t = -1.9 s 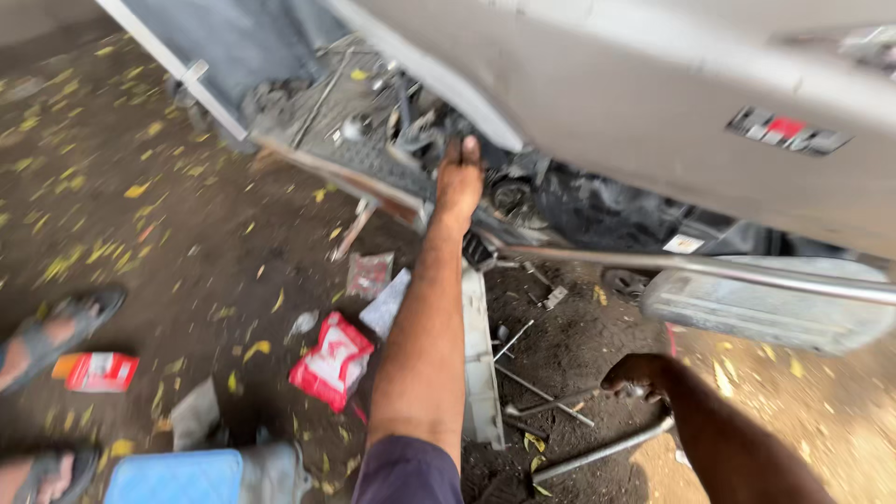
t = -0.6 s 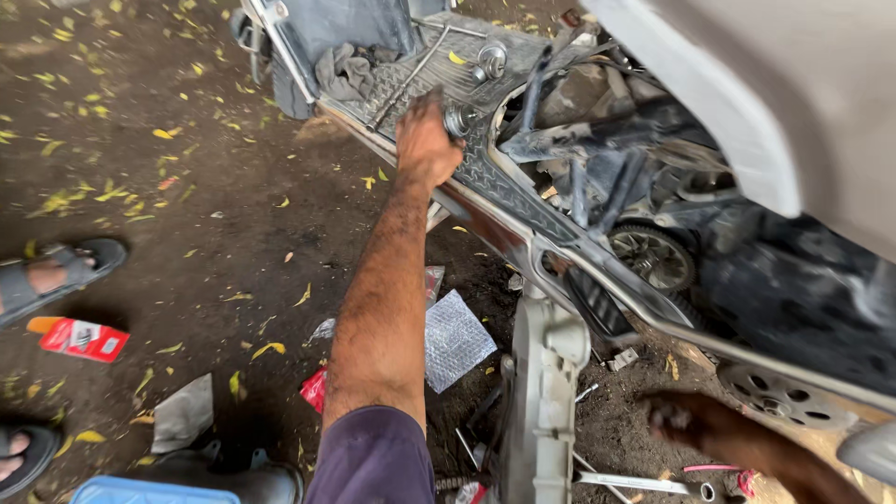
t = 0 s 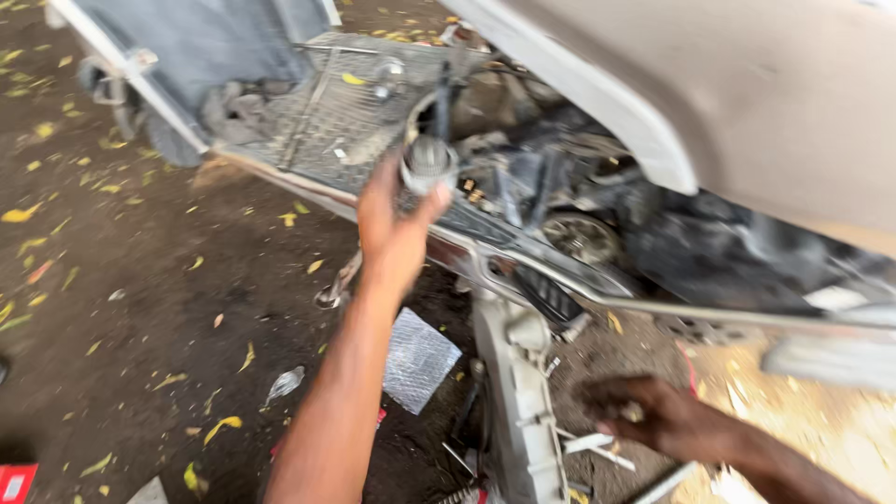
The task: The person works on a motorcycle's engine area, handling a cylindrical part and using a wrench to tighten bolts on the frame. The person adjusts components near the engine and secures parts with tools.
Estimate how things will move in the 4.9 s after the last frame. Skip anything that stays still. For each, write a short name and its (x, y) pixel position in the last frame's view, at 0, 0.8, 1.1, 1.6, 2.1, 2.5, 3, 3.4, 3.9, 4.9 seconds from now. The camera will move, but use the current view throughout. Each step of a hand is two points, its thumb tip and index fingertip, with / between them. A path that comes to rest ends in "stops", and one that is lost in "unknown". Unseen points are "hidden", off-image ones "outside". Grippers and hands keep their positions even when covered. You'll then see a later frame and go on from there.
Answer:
silver cylindrical starter pinion cap: (427, 168) (725, 404) (790, 403) (693, 458) (661, 459) (656, 460) (657, 463) (660, 465) (662, 465) (684, 407)
dark steel starter pinion gear: (427, 150) (702, 369) (699, 407) (633, 256) (612, 239) (618, 228) hidden hidden hidden hidden
left hand: (443, 195)/(414, 148) (754, 392)/(746, 378) (691, 369)/(698, 368) (654, 267)/(606, 253) (619, 244)/(598, 231) (618, 235)/(604, 220) (614, 232)/(612, 211) (614, 233)/(611, 212) (613, 223)/(610, 210) (615, 218)/(603, 217)
right hand: (600, 429)/(572, 388) (684, 421)/(699, 352) (757, 422)/(762, 362) (676, 481)/(668, 439) (647, 476)/(639, 438) (642, 476)/(638, 440) (644, 483)/(638, 441) (649, 486)/(639, 441) (652, 486)/(638, 441) (668, 422)/(665, 397)

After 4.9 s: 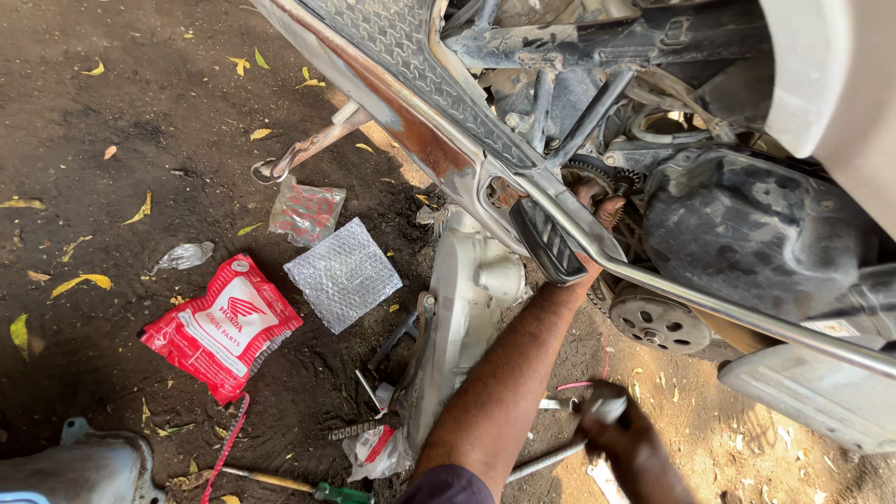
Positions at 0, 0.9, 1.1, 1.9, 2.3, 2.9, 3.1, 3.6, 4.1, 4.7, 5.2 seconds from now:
silver cylindrical starter pinion cap: (605, 406) (617, 205) (618, 198) (615, 191) (615, 185) stops
left hand: (618, 193)/(605, 188) (598, 243)/(597, 204) (599, 231)/(599, 194) (609, 219)/(601, 180) (603, 201)/(596, 171) (611, 199)/(603, 168) (617, 205)/(604, 168) (620, 202)/(601, 169) (618, 208)/(603, 172) (608, 201)/(595, 168) (616, 208)/(597, 171)
right hand: (588, 418)/(587, 392) (607, 227)/(599, 227) (620, 221)/(604, 209) (620, 223)/(609, 204) (621, 217)/(618, 202) (624, 216)/(614, 193) (627, 218)/(622, 198) (629, 222)/(613, 200) (635, 222)/(617, 201) (640, 230)/(620, 207) (648, 243)/(619, 220)

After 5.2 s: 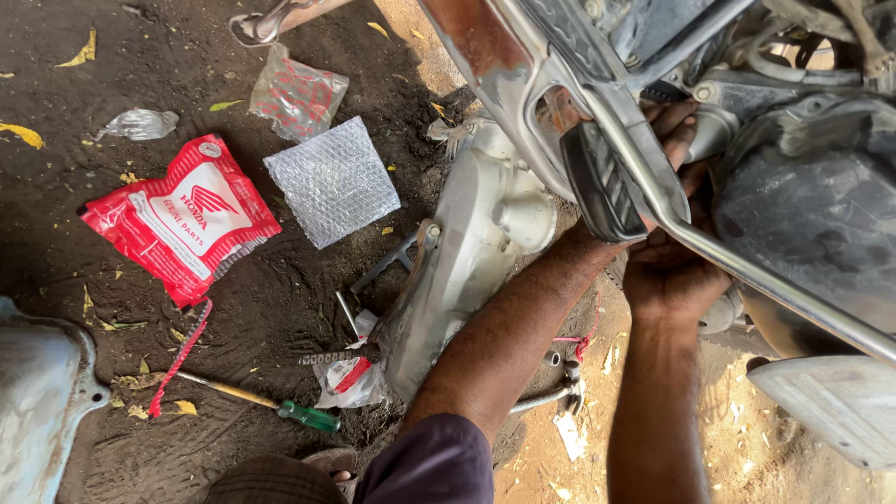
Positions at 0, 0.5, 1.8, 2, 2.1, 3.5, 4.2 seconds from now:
silver cylindrical starter pinion cap: (708, 134) (714, 142) (693, 128) (688, 124) (688, 124) hidden hidden
long silver transmission cover with kick lever: (469, 256) (469, 256) (469, 256) (469, 256) (469, 256) (469, 256) (509, 313)
left hand: (696, 170)/(696, 117) (693, 179)/(696, 136) (685, 155)/(682, 108) (683, 149)/(677, 106) (688, 151)/(676, 109) (588, 314)/(594, 319) (493, 252)/(457, 244)
right hand: (732, 221)/(699, 186) (688, 303)/(669, 293) (728, 347)/(700, 326) (727, 349)/(701, 333) (731, 352)/(704, 336) (532, 334)/(518, 325) (485, 382)/(450, 365)

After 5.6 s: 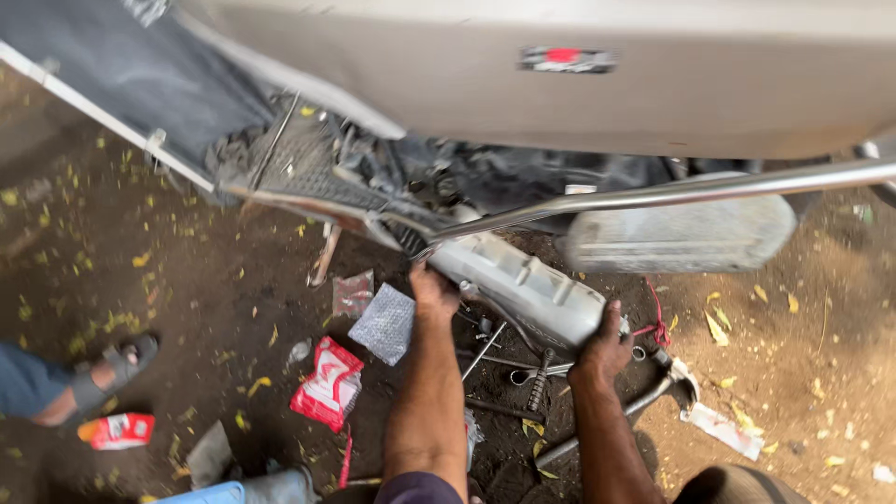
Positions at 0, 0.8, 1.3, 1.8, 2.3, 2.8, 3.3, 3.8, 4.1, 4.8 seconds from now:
long silver transmission cover with kick lever: (521, 287) (497, 285) (496, 276) (498, 261) (489, 244) (491, 246) (503, 251) (494, 246) (502, 235) (501, 237)
left hand: (422, 246)/(445, 236) (417, 251)/(444, 239) (438, 257)/(451, 251) (452, 254)/(453, 252) (442, 247)/(445, 243) (438, 245)/(442, 236) (446, 239)/(453, 235) (450, 246)/(459, 240) (465, 246)/(462, 240) (469, 245)/(474, 242)
right hand: (616, 302)/(631, 334) (593, 307)/(587, 302) (593, 295)/(586, 286) (599, 283)/(594, 273) (624, 271)/(625, 272) (628, 264)/(619, 268) (639, 269)/(632, 276) (639, 234)/(629, 251) (637, 228)/(630, 247) (636, 229)/(638, 250)

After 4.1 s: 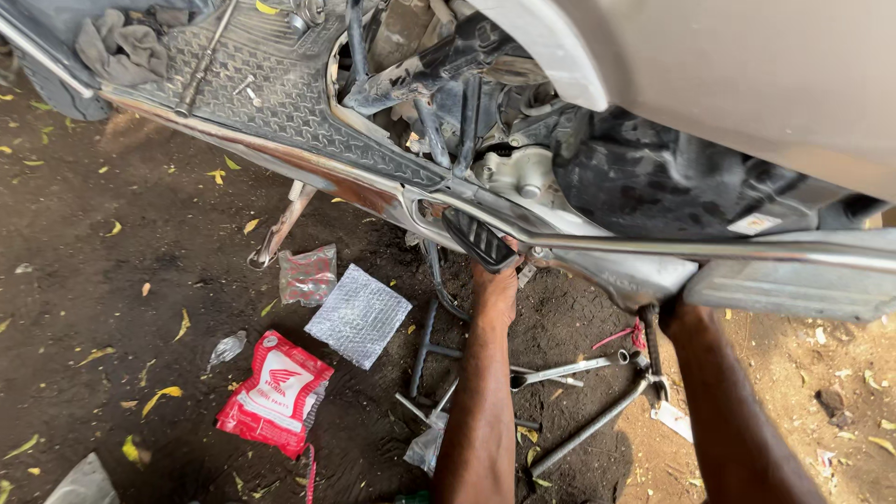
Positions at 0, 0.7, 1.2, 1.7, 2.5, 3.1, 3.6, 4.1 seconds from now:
long silver transmission cover with kick lever: (588, 241) (598, 247) (589, 248) (594, 237) (571, 233) (577, 234) (573, 233) (569, 237)
left hand: (513, 240)/(497, 227) (523, 240)/(519, 233) (516, 237)/(509, 238) (526, 242)/(514, 239) (524, 225)/(506, 228) (526, 221)/(498, 220) (527, 202)/(493, 209) (521, 212)/(496, 206)
right hand: (715, 250)/(675, 260) (718, 252)/(683, 265) (716, 265)/(681, 274) (729, 252)/(688, 264) (704, 240)/(663, 251) (708, 231)/(666, 240) (693, 235)/(652, 241) (640, 256)/(597, 238)

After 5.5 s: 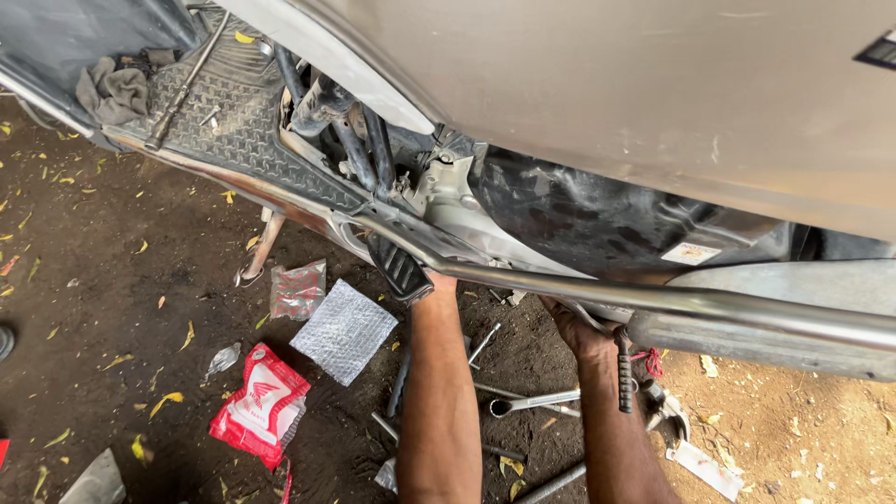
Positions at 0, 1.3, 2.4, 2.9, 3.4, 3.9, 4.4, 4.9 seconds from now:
long silver transmission cover with kick lever: (529, 256) (551, 250) (550, 247) (559, 249) (557, 251) (551, 251) (547, 249) (568, 263)
left hand: (396, 221)/(434, 203) (497, 231)/(529, 237) (495, 231)/(493, 221) (461, 219)/(465, 211) (446, 195)/(453, 184) (443, 195)/(450, 181) (443, 195)/(448, 182) (511, 259)/(511, 251)
right hand: (625, 286)/(562, 275) (631, 281)/(580, 259) (619, 292)/(576, 265) (619, 281)/(578, 262) (622, 290)/(578, 264) (619, 291)/(577, 267) (621, 294)/(578, 270) (670, 298)/(624, 273)

